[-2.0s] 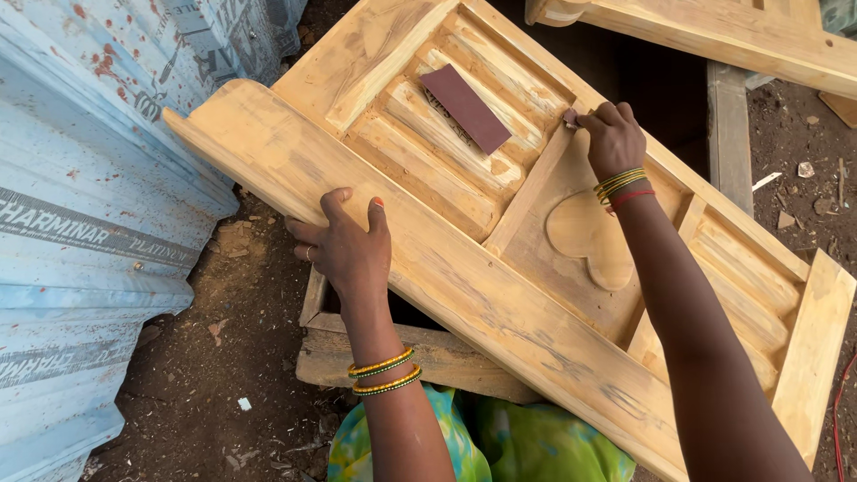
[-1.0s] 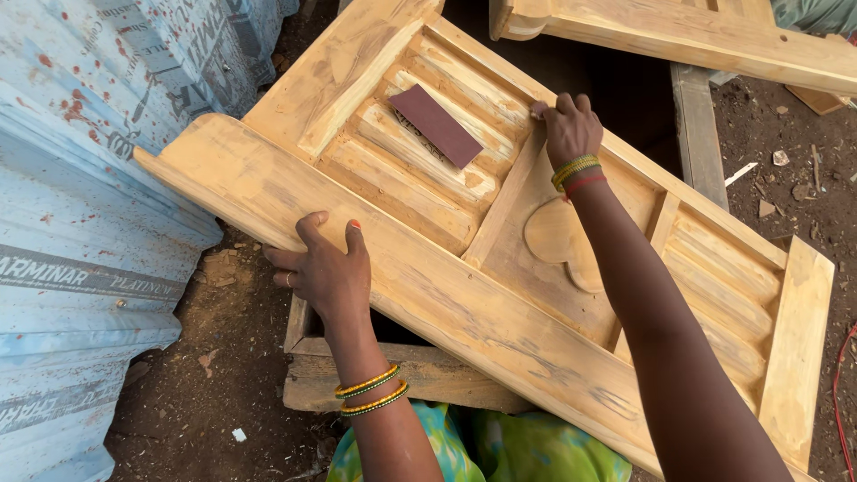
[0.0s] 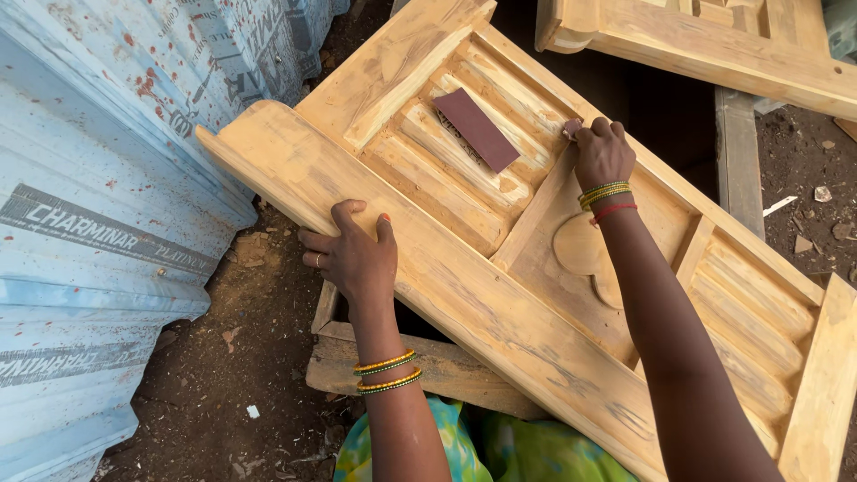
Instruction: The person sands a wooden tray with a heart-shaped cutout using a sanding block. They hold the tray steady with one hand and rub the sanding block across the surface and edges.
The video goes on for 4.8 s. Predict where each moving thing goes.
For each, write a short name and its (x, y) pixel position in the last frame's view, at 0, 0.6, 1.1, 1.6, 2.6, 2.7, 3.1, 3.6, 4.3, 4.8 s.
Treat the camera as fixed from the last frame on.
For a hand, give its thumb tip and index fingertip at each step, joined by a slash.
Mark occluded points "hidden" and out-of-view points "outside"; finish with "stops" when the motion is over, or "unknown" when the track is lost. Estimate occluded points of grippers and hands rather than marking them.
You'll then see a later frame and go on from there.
small worn maroon sandpaper piece: (572, 129) (572, 130) (526, 228) (567, 196) (566, 197) (566, 198) (570, 181) (537, 194) (603, 103) (600, 98)
right hand: (580, 138)/(578, 140) (577, 137)/(574, 139) (535, 248)/(532, 238) (570, 210)/(592, 195) (559, 215)/(578, 197) (559, 215)/(575, 207) (555, 194)/(565, 188) (541, 212)/(532, 202) (561, 130)/(590, 111) (563, 124)/(585, 109)

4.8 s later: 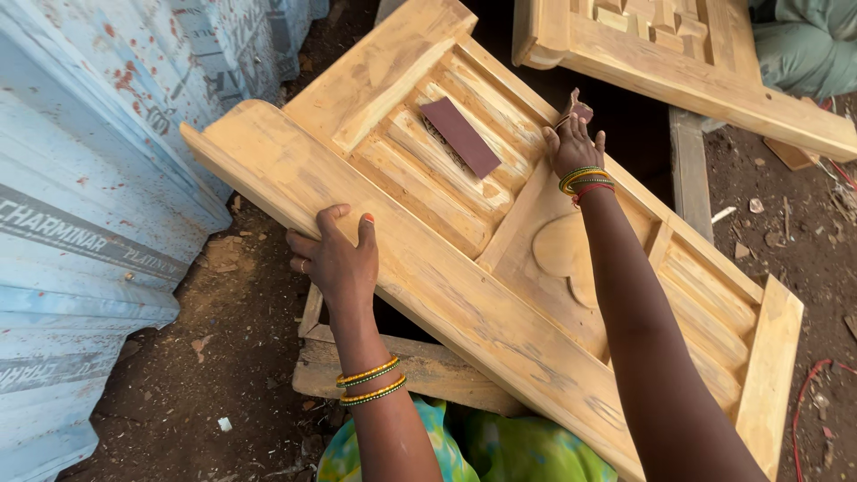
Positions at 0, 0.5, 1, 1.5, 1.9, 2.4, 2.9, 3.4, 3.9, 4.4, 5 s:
wooden tray panel with carved heart: (525, 260) (527, 265) (526, 262) (529, 262) (525, 265) (534, 263) (541, 265) (536, 264) (538, 261) (542, 273) (542, 273)
small worn maroon sandpaper piece: (577, 112) (579, 115) (676, 203) (584, 111) (654, 187) (703, 229) (751, 269) (719, 255) (635, 180) (457, 206) (535, 178)
left hand: (367, 217)/(339, 208) (369, 220)/(338, 210) (369, 221)/(339, 211) (367, 226)/(340, 210) (367, 228)/(340, 211) (356, 230)/(334, 213) (357, 230)/(331, 212) (357, 223)/(328, 208) (367, 222)/(338, 211) (423, 213)/(416, 223) (418, 215)/(409, 215)
right hand: (542, 135)/(563, 122) (533, 128)/(567, 115) (637, 204)/(672, 202) (561, 138)/(576, 120) (614, 193)/(621, 179) (666, 221)/(679, 220) (712, 258)/(739, 262) (706, 268)/(728, 261) (638, 188)/(638, 180) (486, 222)/(470, 204) (540, 221)/(538, 213)

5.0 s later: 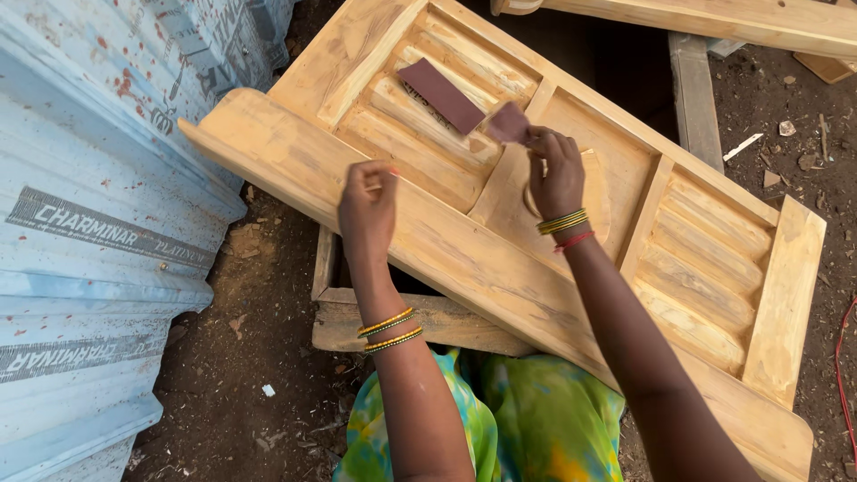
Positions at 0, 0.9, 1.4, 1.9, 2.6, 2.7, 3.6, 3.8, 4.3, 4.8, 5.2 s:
small worn maroon sandpaper piece: (508, 125) (460, 198) (460, 198) (481, 200) (463, 206) (465, 197) (486, 162) (456, 199) (479, 164) (500, 153) (560, 66)
left hand: (394, 174)/(388, 176) (347, 182)/(318, 181) (348, 185)/(320, 183) (337, 201)/(318, 186) (342, 194)/(322, 189) stops
right hand: (518, 167)/(514, 159) (488, 224)/(479, 213) (473, 221)/(469, 212) (490, 222)/(487, 213) (483, 224)/(479, 216) (478, 216)/(476, 208) (494, 190)/(497, 188) (478, 204)/(480, 200) (497, 175)/(499, 169) (508, 186)/(502, 173) (562, 96)/(551, 80)

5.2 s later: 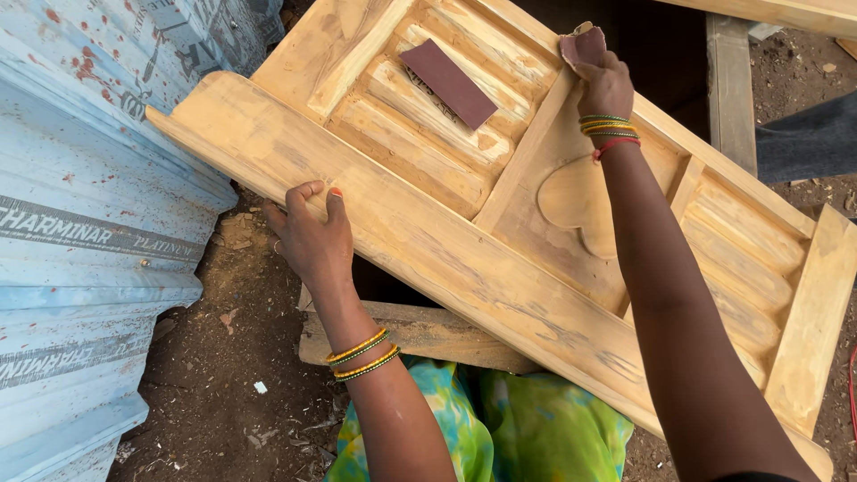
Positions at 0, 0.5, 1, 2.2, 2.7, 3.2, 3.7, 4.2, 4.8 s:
small worn maroon sandpaper piece: (584, 47) (572, 30) (689, 110) (775, 150) (815, 198) (790, 273) (799, 252) (799, 222) (698, 177)
left hand: (336, 191)/(316, 189) (327, 200)/(317, 187) (333, 201)/(322, 188) (325, 201)/(310, 177) (323, 206)/(310, 181) (318, 216)/(309, 189) (318, 213)/(308, 184) (322, 206)/(311, 184) (325, 206)/(313, 185)
right hand: (584, 82)/(573, 63) (557, 59)/(558, 46) (667, 136)/(663, 109) (754, 166)/(752, 159) (800, 229)/(789, 212) (788, 299)/(776, 284) (789, 278)/(780, 264) (792, 241)/(792, 236) (706, 198)/(703, 189)

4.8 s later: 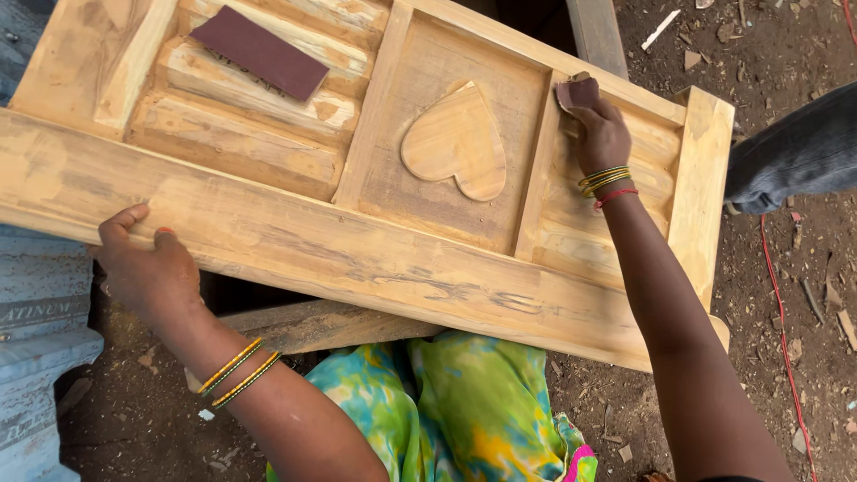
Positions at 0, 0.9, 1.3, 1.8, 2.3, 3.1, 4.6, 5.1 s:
small worn maroon sandpaper piece: (577, 95) (587, 83) (587, 80) (597, 84) (603, 91) (650, 114) (592, 79) (581, 92)
left hand: (166, 233)/(141, 214) (174, 232)/(152, 213) (178, 227)/(154, 212) (166, 237)/(150, 220) (172, 231)/(152, 217) (170, 230)/(151, 212) (176, 234)/(162, 218) (172, 229)/(156, 213)
right hand: (589, 115)/(584, 107) (593, 114)/(586, 104) (578, 102)/(575, 98) (592, 103)/(591, 99) (602, 109)/(599, 106) (638, 104)/(635, 111) (597, 105)/(594, 103) (590, 112)/(585, 105)

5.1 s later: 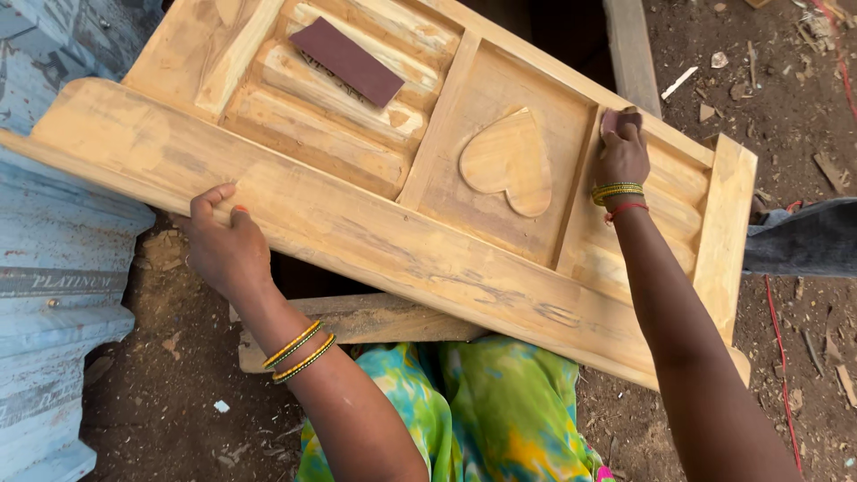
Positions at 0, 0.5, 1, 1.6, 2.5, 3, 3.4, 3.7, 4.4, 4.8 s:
wooden tray panel with carved heart: (463, 186) (470, 184) (467, 176) (465, 180) (478, 190) (478, 175) (488, 195) (485, 193) (478, 197) (475, 196)
small worn maroon sandpaper piece: (616, 123) (628, 118) (608, 145) (602, 165) (593, 160) (506, 219) (492, 230) (565, 273) (543, 261) (543, 255)
left hand: (241, 203)/(230, 186) (243, 204)/(230, 187) (236, 202)/(224, 184) (233, 201)/(225, 180) (245, 188)/(203, 176) (292, 195)/(231, 192) (331, 201)/(298, 185) (330, 200)/(304, 186) (321, 200)/(304, 191) (317, 195)/(304, 189)
right hand: (623, 142)/(619, 135) (614, 124)/(613, 120) (606, 168)/(599, 159) (598, 187)/(592, 177) (587, 185)/(583, 177) (516, 237)/(507, 226) (516, 258)/(506, 245) (582, 291)/(565, 280) (559, 280)/(563, 271) (546, 269)/(541, 255)

